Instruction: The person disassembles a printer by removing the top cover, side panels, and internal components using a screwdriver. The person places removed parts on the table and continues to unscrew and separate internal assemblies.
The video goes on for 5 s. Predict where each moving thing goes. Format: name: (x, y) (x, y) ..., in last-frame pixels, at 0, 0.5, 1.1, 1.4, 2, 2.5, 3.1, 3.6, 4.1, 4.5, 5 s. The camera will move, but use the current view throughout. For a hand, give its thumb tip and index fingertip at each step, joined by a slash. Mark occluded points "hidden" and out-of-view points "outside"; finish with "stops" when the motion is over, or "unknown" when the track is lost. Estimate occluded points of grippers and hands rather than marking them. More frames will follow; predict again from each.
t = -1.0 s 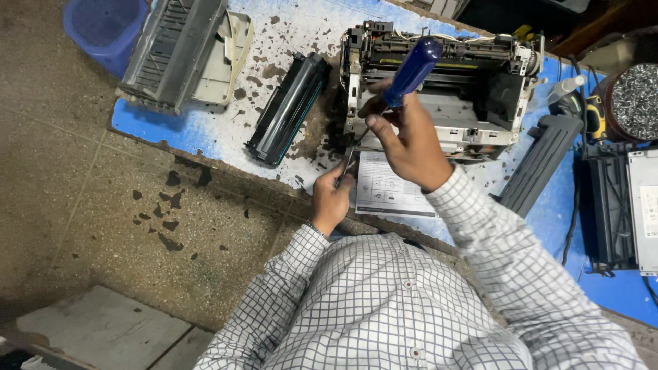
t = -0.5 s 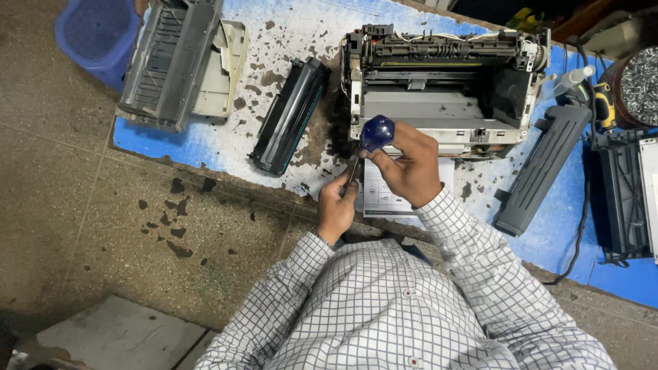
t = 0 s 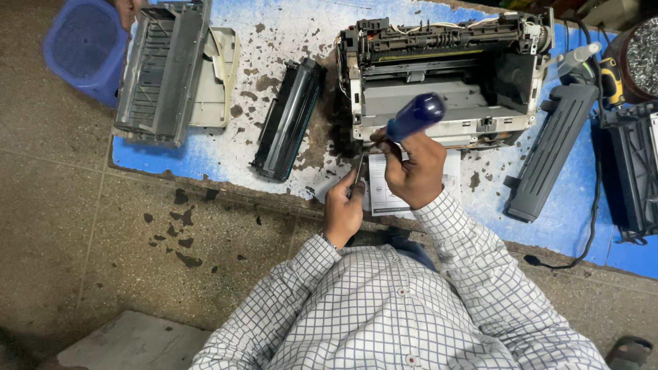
blue-handled screwdriver: (396, 128) (407, 119) (417, 122) (386, 120) (411, 132) (639, 204) (634, 179) stops
needle-nose pliers: (357, 176) (359, 175) (339, 196) (326, 166) (329, 162) (333, 158) (344, 162) (353, 165) (470, 115) (428, 71) (418, 53)
opened printer chassis: (444, 82) (444, 82) (444, 82) (444, 82) (444, 82) (444, 82) (444, 82) (441, 82) (463, 42) (464, 36) (471, 30)
left hand: (362, 184)/(363, 165) (363, 185)/(365, 165) (345, 198)/(345, 184) (339, 179)/(314, 153) (353, 165)/(352, 144) (352, 183)/(357, 177) (444, 148)/(444, 102) (441, 151)/(443, 105) (463, 37)/(454, 31) (459, 14)/(459, 23) (466, 8)/(461, 20)
right hand: (386, 143)/(383, 130) (382, 145)/(380, 131) (383, 140)/(384, 131) (367, 148)/(368, 131) (395, 148)/(388, 138) (551, 196)/(562, 190) (539, 209)/(545, 197) (351, 191)/(342, 184) (445, 134)/(458, 115) (413, 79)/(422, 61) (407, 65)/(413, 47)

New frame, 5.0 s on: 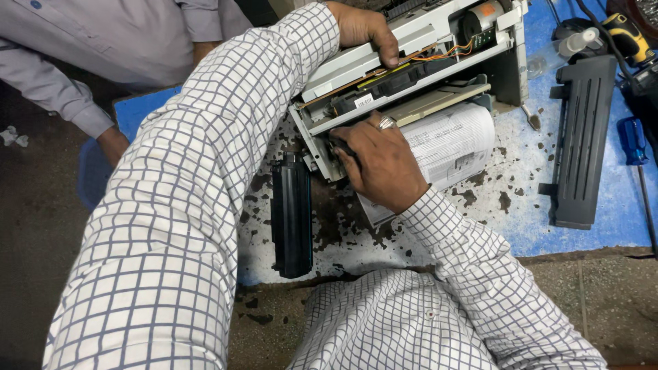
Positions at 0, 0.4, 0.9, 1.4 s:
needle-nose pliers: (342, 149) (340, 149) (440, 148) (583, 146)
opened printer chassis: (409, 72) (412, 74) (414, 81) (422, 91)
left hand: (390, 65)/(395, 67) (392, 64)/(392, 61) (402, 65)/(403, 66) (415, 76)/(412, 74)
right hand: (341, 155)/(340, 137) (342, 156)/(344, 141) (344, 155)/(344, 148) (565, 147)/(578, 138)

